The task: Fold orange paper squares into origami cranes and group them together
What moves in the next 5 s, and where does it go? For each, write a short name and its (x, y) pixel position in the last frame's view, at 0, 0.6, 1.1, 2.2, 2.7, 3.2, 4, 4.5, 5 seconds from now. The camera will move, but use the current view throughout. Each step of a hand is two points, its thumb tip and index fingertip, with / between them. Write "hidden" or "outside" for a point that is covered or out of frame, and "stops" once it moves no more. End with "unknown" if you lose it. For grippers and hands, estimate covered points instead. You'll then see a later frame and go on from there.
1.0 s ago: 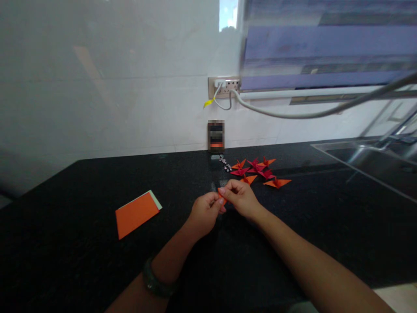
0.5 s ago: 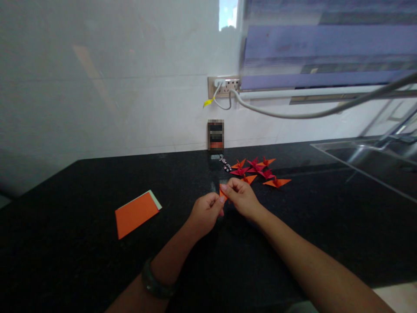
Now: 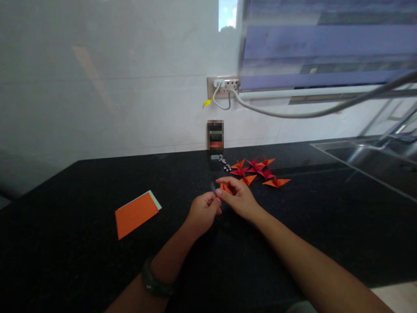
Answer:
partly folded orange origami paper: (223, 189) (216, 196) (214, 194) (217, 192) (218, 193) (219, 194) (217, 192) (215, 191) (212, 190)
left hand: (221, 197)/(220, 208) (212, 186)/(211, 192) (212, 189)/(215, 192) (222, 199)/(216, 192) (222, 199)/(217, 191) (219, 195)/(218, 191) (215, 191)/(218, 189) (211, 189)/(215, 189) (209, 189)/(213, 188)
right hand: (217, 191)/(217, 181) (218, 194)/(218, 190) (218, 198)/(214, 187) (223, 188)/(217, 186) (223, 187)/(217, 187) (223, 187)/(217, 187) (225, 185)/(221, 179) (223, 189)/(215, 182) (222, 191)/(214, 181)

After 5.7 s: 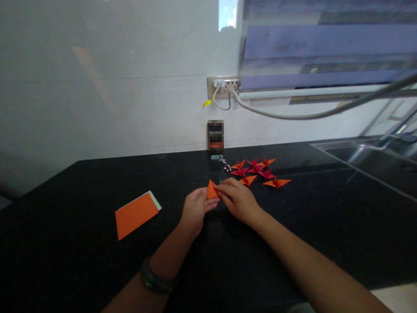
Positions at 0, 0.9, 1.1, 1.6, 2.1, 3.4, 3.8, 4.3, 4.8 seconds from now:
partly folded orange origami paper: (212, 190) (218, 192) (218, 191) (220, 189) (219, 189) (217, 195) stops
left hand: (208, 190)/(212, 189) (216, 193)/(219, 193) (215, 193)/(219, 193) (218, 195)/(220, 194) (216, 194)/(220, 194) (214, 188)/(216, 193) (214, 187)/(217, 194) (220, 192)/(219, 194) (221, 192)/(220, 195)
right hand: (221, 193)/(213, 188) (219, 190)/(220, 196) (218, 193)/(219, 198) (218, 193)/(220, 199) (219, 192)/(221, 199) (219, 191)/(217, 189) (219, 189)/(219, 195) stops

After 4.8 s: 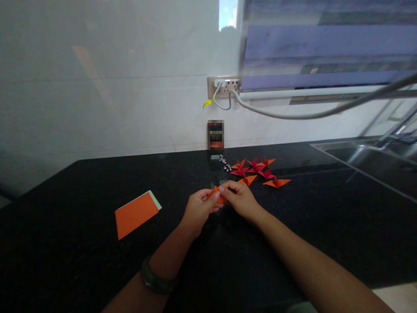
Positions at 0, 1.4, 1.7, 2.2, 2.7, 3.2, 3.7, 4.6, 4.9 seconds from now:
left hand: (222, 192)/(220, 195) (222, 192)/(220, 197) (221, 191)/(220, 196) (221, 190)/(220, 195) (221, 191)/(220, 196) (223, 193)/(221, 196) (221, 199)/(220, 192) stops
right hand: (220, 189)/(218, 194) (218, 195)/(214, 198) (219, 197)/(213, 196) (219, 197)/(213, 196) (219, 197)/(213, 197) (222, 193)/(221, 192) (223, 190)/(219, 190) (220, 192)/(221, 193) (219, 194)/(218, 196)

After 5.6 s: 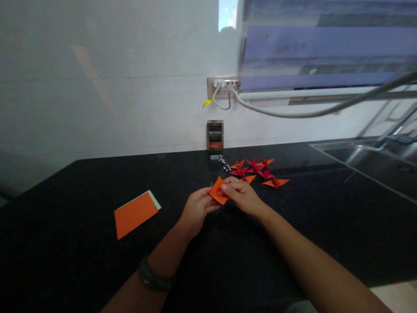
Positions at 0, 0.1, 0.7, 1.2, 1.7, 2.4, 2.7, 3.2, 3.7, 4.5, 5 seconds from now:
right hand: (222, 186)/(220, 196) (220, 190)/(219, 194) (220, 193)/(217, 193) (217, 197)/(214, 204) (217, 197)/(213, 199) (217, 197)/(214, 199) (217, 201)/(212, 201) (216, 200)/(212, 201) (215, 200)/(218, 204) (221, 193)/(218, 192) (223, 188)/(222, 184)

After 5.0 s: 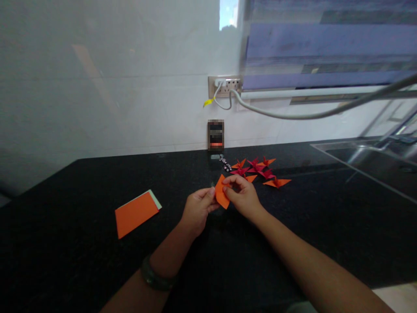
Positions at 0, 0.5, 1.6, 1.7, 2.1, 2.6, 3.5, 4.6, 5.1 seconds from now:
partly folded orange origami paper: (222, 193) (219, 191) (214, 189) (213, 189) (214, 193) (216, 195) (209, 192) (214, 198) (215, 199)
left hand: (217, 188)/(221, 191) (217, 189)/(219, 195) (211, 187)/(212, 191) (210, 186)/(211, 191) (215, 190)/(217, 191) (216, 191)/(217, 192) (207, 186)/(208, 188) (213, 189)/(217, 195) (212, 188)/(215, 198)
right hand: (224, 188)/(223, 184) (222, 191)/(221, 188) (218, 191)/(220, 193) (220, 187)/(222, 186) (219, 187)/(221, 194) (216, 193)/(222, 199) (214, 206)/(219, 205) (217, 193)/(219, 195) (214, 197)/(221, 199)

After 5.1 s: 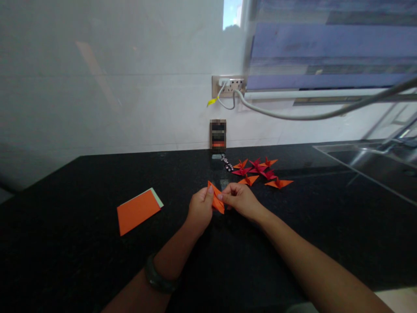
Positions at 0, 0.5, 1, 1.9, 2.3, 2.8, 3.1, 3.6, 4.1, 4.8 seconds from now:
partly folded orange origami paper: (217, 198) (218, 200) (215, 200) (213, 195) (214, 196) (212, 188) (212, 183) (216, 194) stops
left hand: (214, 187)/(217, 198) (222, 191)/(221, 198) (219, 188)/(218, 198) (215, 185)/(214, 190) (214, 185)/(213, 186) (206, 181)/(207, 182) (210, 185)/(207, 187) (211, 182)/(220, 188) (215, 185)/(222, 187) (217, 185)/(225, 191)
right hand: (216, 197)/(224, 199) (218, 198)/(227, 199) (216, 198)/(223, 203) (219, 205)/(228, 207) (218, 204)/(228, 207) (215, 194)/(221, 196) (216, 183)/(221, 186) (220, 186)/(220, 189) stops

